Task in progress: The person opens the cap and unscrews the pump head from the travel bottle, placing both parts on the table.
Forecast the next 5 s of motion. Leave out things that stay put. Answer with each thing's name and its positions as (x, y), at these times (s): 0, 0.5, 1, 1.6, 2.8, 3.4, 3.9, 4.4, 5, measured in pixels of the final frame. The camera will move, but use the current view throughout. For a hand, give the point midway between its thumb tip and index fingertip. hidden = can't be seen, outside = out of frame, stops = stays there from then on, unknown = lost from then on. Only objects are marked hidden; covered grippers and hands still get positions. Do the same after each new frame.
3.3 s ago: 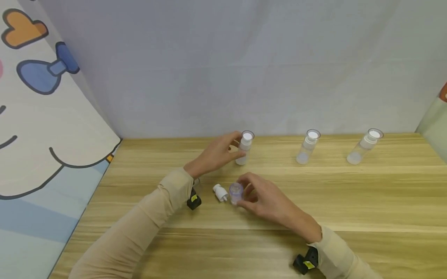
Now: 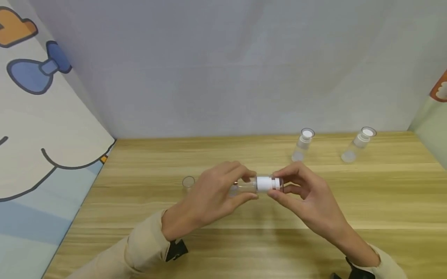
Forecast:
small clear bottle body: (244, 186) (228, 187) (220, 188) (215, 190) (219, 195) (229, 204) (230, 206) (235, 209) (238, 213)
clear plastic cap: (272, 184) (285, 187) (281, 182) (277, 182) (264, 192) (260, 190) stops
white pump head: (267, 184) (252, 183) (245, 182) (240, 184) (246, 189) (254, 201) (256, 202) (260, 205) (263, 206)
left hand: (251, 186) (239, 185) (233, 186) (229, 187) (234, 191) (242, 202) (244, 202) (248, 207) (252, 209)
right hand: (267, 185) (284, 187) (277, 181) (265, 179) (253, 194) (253, 189) (257, 193) (253, 200) (251, 204)

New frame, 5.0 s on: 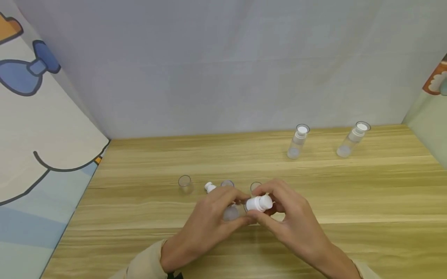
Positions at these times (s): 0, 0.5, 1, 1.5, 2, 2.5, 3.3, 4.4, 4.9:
small clear bottle body: (235, 211) (235, 211) (236, 214) (235, 221) (238, 206) (235, 208) stops
white pump head: (259, 204) (259, 207) (260, 214) (255, 226) (255, 198) (255, 200) (248, 210) (252, 205) (247, 208)
left hand: (249, 207) (248, 207) (248, 211) (247, 224) (249, 205) (247, 204) (240, 209) (244, 206) (243, 207)
right hand: (247, 202) (246, 208) (248, 214) (242, 225) (247, 198) (246, 199) (243, 210) stops

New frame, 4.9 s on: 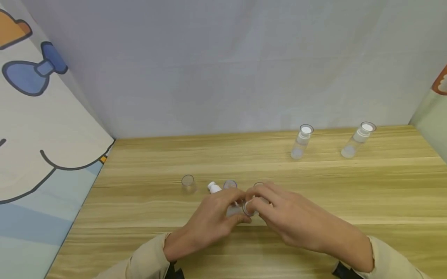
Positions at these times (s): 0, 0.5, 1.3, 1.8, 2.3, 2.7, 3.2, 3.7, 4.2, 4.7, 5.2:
white pump head: (249, 208) (260, 200) (255, 206) (255, 203) (254, 207) (258, 210) (266, 204) (278, 190) (281, 181) (280, 182) (278, 185)
left hand: (246, 207) (248, 205) (247, 206) (249, 205) (250, 207) (249, 210) (247, 208) (243, 209) (238, 211) stops
right hand: (248, 207) (249, 194) (250, 207) (250, 200) (245, 206) (249, 210) (256, 206) (269, 190) (275, 179) (271, 179) (268, 182)

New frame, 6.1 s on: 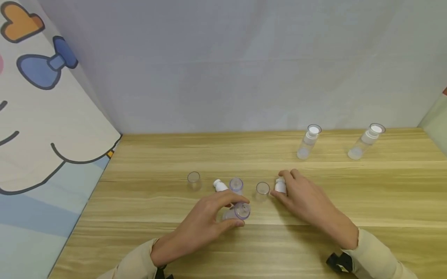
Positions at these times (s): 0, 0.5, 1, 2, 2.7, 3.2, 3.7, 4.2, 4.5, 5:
small clear bottle body: (237, 212) (236, 212) (237, 212) (233, 207) (225, 200) (219, 196) stops
left hand: (244, 209) (243, 209) (243, 208) (236, 205) (226, 199) (219, 192) (215, 189) (215, 189) (215, 187) (213, 183)
right hand: (270, 182) (268, 184) (269, 185) (278, 175) (306, 149) (310, 134) stops

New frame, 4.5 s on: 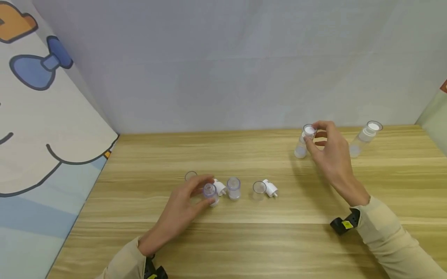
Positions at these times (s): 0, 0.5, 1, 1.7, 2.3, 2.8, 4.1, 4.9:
capped clear travel bottle with white pump: (305, 141) (307, 143) (306, 146) (296, 159) (279, 175) (266, 190) (259, 206) (262, 209)
left hand: (212, 186) (210, 183) (212, 181) (221, 186) (234, 191) (244, 194) (253, 204) (255, 204)
right hand: (303, 133) (305, 134) (308, 138) (303, 150) (292, 168) (283, 184) (262, 203) (264, 206)

